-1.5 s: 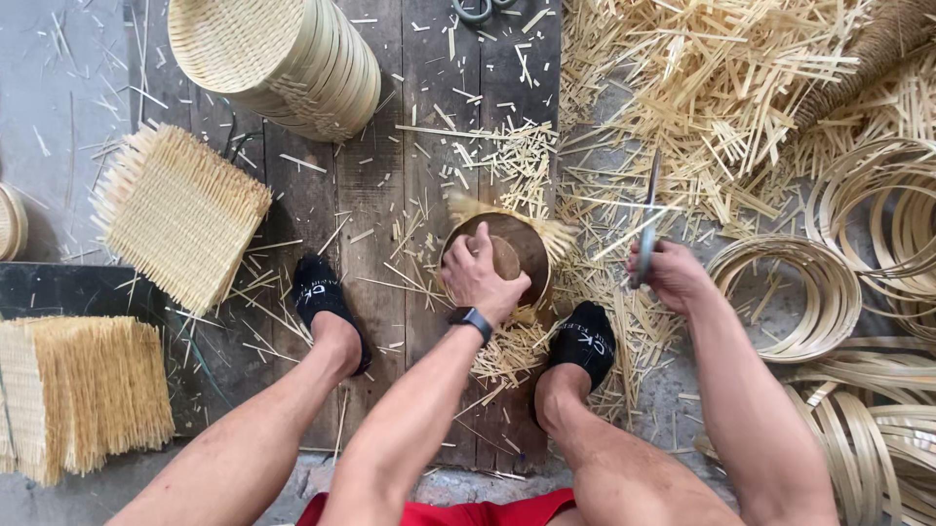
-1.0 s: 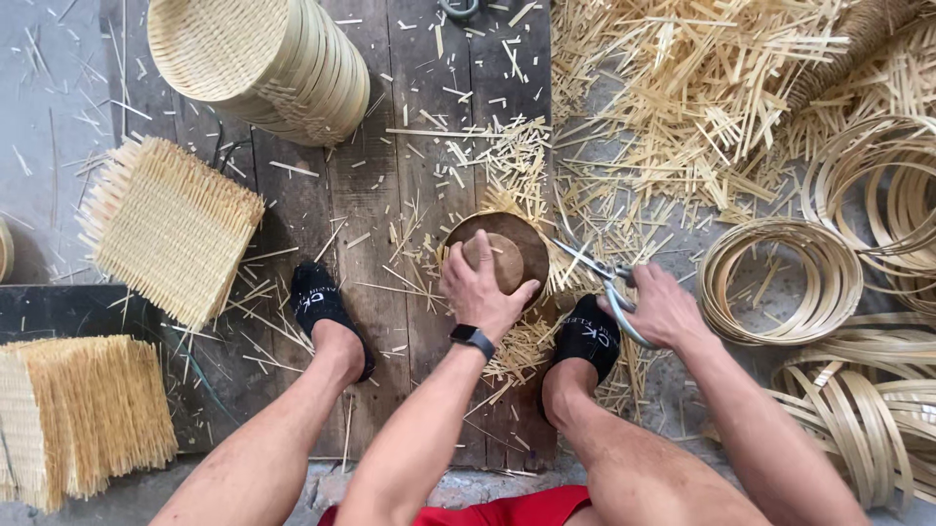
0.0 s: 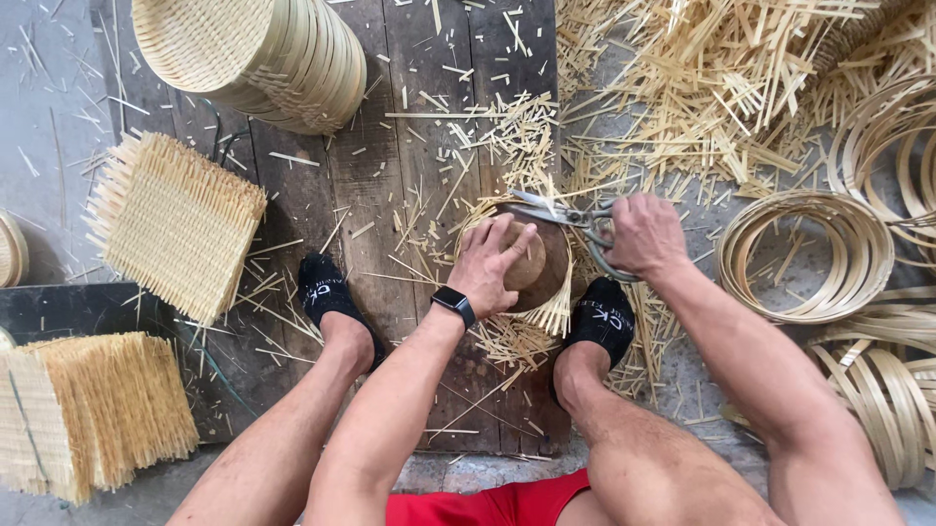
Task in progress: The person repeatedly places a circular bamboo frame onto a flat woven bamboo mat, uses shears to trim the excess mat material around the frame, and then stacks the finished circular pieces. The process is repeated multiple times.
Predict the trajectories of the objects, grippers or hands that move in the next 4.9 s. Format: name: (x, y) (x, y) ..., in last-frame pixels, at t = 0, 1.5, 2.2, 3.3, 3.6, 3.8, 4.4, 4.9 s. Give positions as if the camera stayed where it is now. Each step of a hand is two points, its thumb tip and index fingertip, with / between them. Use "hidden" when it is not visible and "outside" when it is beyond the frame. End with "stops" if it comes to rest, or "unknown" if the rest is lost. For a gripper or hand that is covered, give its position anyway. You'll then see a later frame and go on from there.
large metal shears: (579, 219) (590, 219) (612, 232) (597, 212) (587, 213) (610, 213) (649, 189) (648, 188)
left hand: (515, 296)/(536, 227) (548, 271)/(515, 212) (544, 285)/(508, 212) (529, 294)/(536, 225) (516, 306)/(547, 247) (509, 309)/(545, 251) (494, 203)/(486, 203) (521, 208)/(509, 203)
right hand: (614, 234)/(632, 219) (611, 232)/(634, 211) (622, 233)/(643, 226) (632, 211)/(635, 218) (623, 217)/(623, 211) (635, 217)/(644, 229) (622, 244)/(659, 218) (568, 251)/(571, 251)

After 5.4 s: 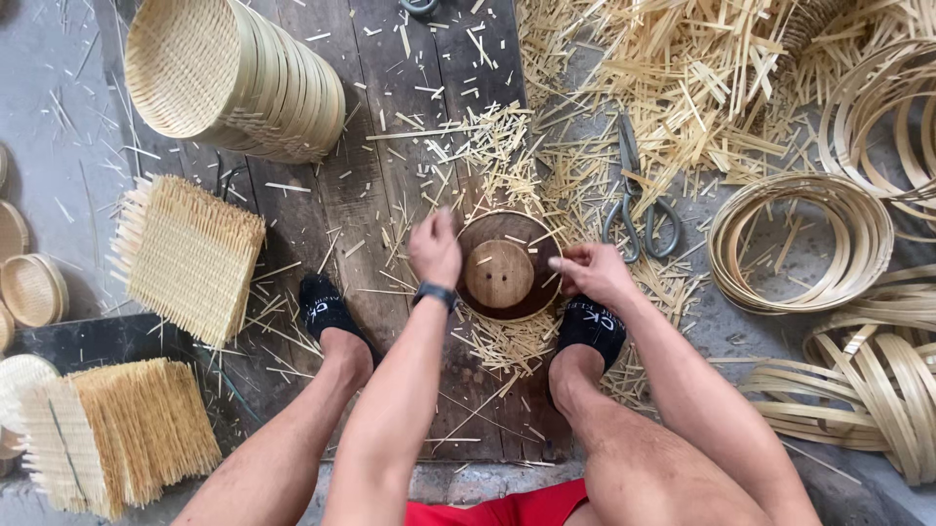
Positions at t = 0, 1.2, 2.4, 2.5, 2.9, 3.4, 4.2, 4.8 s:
round wooden mold with knob: (506, 267) (509, 271) (571, 282) (573, 281) (578, 282) (564, 287) (521, 252) (521, 252)
round woven bamboo tray: (509, 264) (490, 256) (331, 57) (200, 24) (178, 37) (72, 43) (451, 164) (146, 9)
left hand: (453, 212)/(445, 213) (473, 272)/(466, 251) (330, 157)/(350, 149) (231, 102)/(256, 82) (227, 101)/(231, 82) (98, 74)/(88, 53) (397, 240)/(402, 211) (204, 82)/(208, 62)
right hand: (553, 263)/(560, 260) (509, 289)/(549, 230) (607, 289)/(587, 271) (612, 285)/(591, 272) (617, 287)/(596, 275) (583, 287)/(588, 258) (510, 141)/(512, 133) (557, 272)/(560, 244)

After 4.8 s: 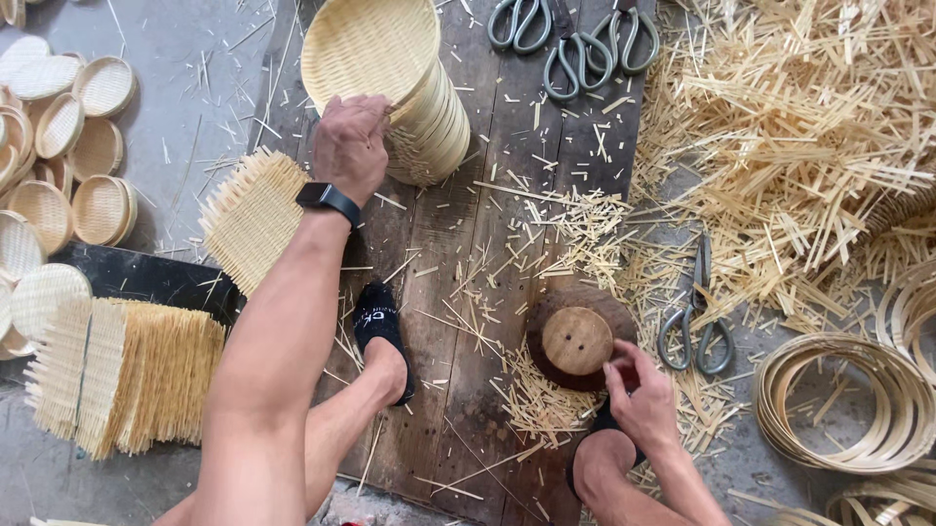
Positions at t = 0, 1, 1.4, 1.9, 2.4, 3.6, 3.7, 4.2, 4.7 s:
round wooden mold with knob: (579, 338) (579, 338) (579, 338) (579, 308) (599, 321) hidden hidden hidden hidden
round woven bamboo tray: (370, 51) (377, 69) (368, 90) stops
woven bamboo mat: (260, 219) (260, 219) (260, 219) (270, 215) (314, 221) (548, 330) (544, 331) (561, 331) (561, 331)
thin bamboo hoop: hidden hidden hidden hidden hidden hidden hidden (824, 415) outside
left hand: (381, 114)/(392, 100) (396, 123)/(412, 110) (387, 139)/(379, 94) (314, 267)/(305, 256) (338, 242)/(332, 251) (498, 328)/(486, 310) (485, 323)/(466, 302) (456, 291)/(445, 277) (495, 291)/(484, 267)
right hand: (609, 368)/(618, 343) (608, 358)/(618, 342) (599, 351)/(640, 340) (573, 328)/(613, 293) (663, 332)/(636, 337) (641, 353)/(662, 340) (724, 379)/(752, 374) (897, 462)/(913, 465) outside

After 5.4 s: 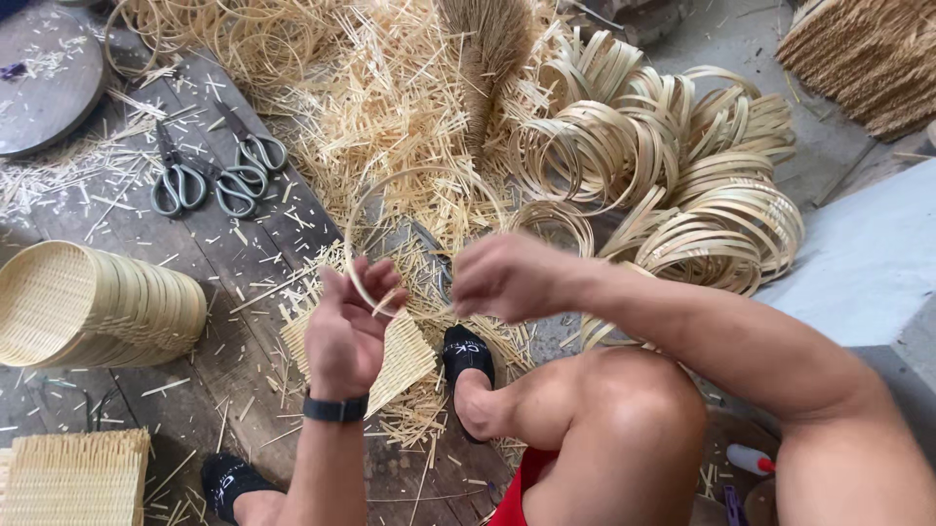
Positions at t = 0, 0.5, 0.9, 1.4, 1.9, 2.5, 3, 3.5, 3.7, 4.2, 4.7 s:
woven bamboo mat: (373, 355) (373, 355) (373, 355) (373, 355) (373, 355) (373, 355) (373, 355) (365, 317) (372, 321) (375, 342) (353, 331)
thin bamboo hoop: (424, 241) (373, 301) (350, 309) (359, 328) (369, 340) (368, 337) (373, 336) (373, 332) (377, 331) (380, 344) (358, 333)
left hand: (321, 275)/(357, 266) (279, 293)/(299, 309) (264, 303)/(279, 325) (272, 328)/(292, 333) (324, 366)/(314, 357) (328, 364)/(318, 363) (332, 365)/(323, 364) (348, 304)/(344, 295) (349, 307)/(347, 300) (350, 306)/(354, 312) (350, 314)/(334, 298)
right hand: (470, 313)/(469, 306) (372, 225)/(386, 252) (382, 229)/(382, 258) (383, 267)/(390, 276) (400, 305)/(401, 294) (402, 305)/(404, 294) (406, 309)/(409, 297) (370, 403)/(341, 354) (372, 389)/(343, 359) (359, 300)/(364, 303) (432, 230)/(448, 233)

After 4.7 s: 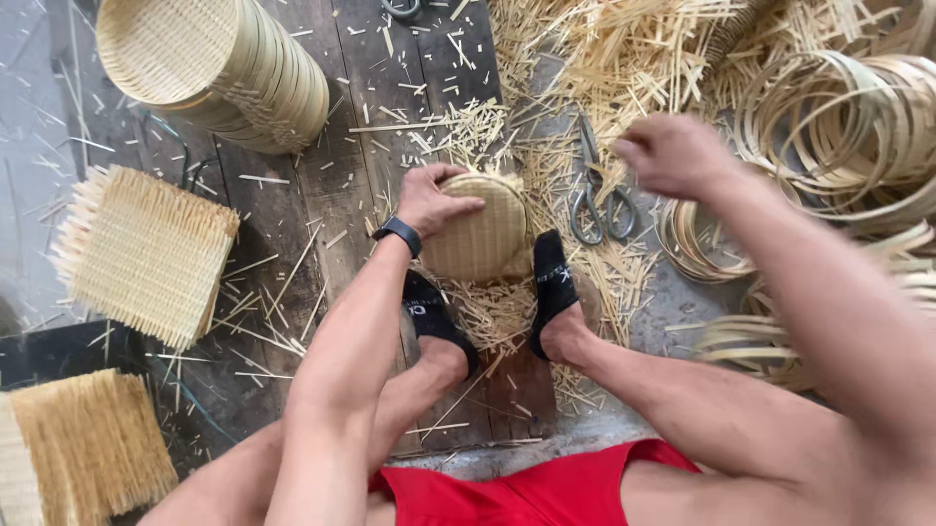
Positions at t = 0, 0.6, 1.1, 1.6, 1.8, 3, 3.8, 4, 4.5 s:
large metal shears: (594, 181) (584, 179) (611, 216) (551, 228) (555, 215) (551, 205) (542, 204) (532, 204) (534, 209)
left hand: (478, 204)/(465, 176) (490, 274)/(489, 242) (513, 257)/(486, 193) (515, 243)/(462, 197) (515, 248)/(469, 196) (503, 260)/(483, 200) (501, 252)/(454, 201) (494, 261)/(473, 206) (484, 270)/(480, 204)
right hand: (623, 153)/(634, 164) (583, 227)/(610, 203) (584, 237)/(593, 249) (565, 250)/(588, 244) (577, 234)/(594, 220) (564, 223)/(593, 206) (564, 214)/(581, 198) (553, 220)/(571, 202) (564, 211)/(576, 206)

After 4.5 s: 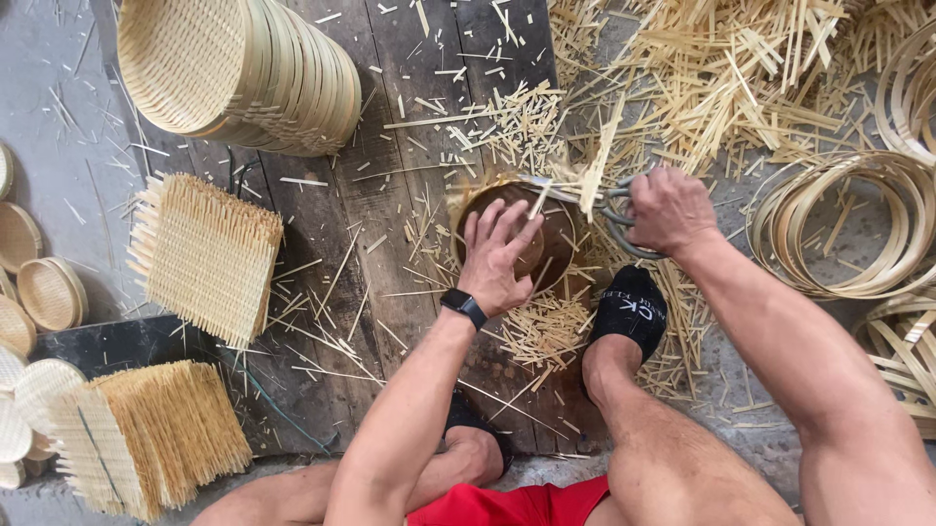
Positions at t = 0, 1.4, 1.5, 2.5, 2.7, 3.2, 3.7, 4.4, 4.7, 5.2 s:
large metal shears: (597, 200) (606, 204) (595, 206) (685, 151) (674, 159) stops
round wooden mold with knob: (516, 238) (526, 246) (528, 250) (534, 258) (534, 258) (540, 266) (535, 259) (535, 237) (530, 245) (577, 247)
woven bamboo mat: (515, 237) (526, 246) (528, 250) (534, 257) (534, 257) (540, 264) (535, 257) (535, 237) (522, 245) (517, 221)
thin bamboo hoop: hidden hidden hidden hidden (532, 259) (539, 265) (534, 257) (535, 237) (522, 245) (517, 221)
left hand: (535, 273)/(531, 203) (540, 293)/(565, 241) (534, 298)/(569, 248) (538, 229)/(515, 186) (528, 193)/(518, 195) (549, 203)/(537, 202) (481, 259)/(475, 253) (507, 275)/(509, 274) (487, 260)/(487, 248) (470, 225)/(482, 216)
right hand: (635, 201)/(650, 195) (632, 222)/(665, 195) (624, 223)/(652, 196) (657, 190)/(721, 172) (629, 236)/(669, 198) (587, 248)/(593, 250) (588, 263)/(589, 259) (579, 266)/(579, 267) (560, 266)/(600, 202) (595, 251)/(571, 223)

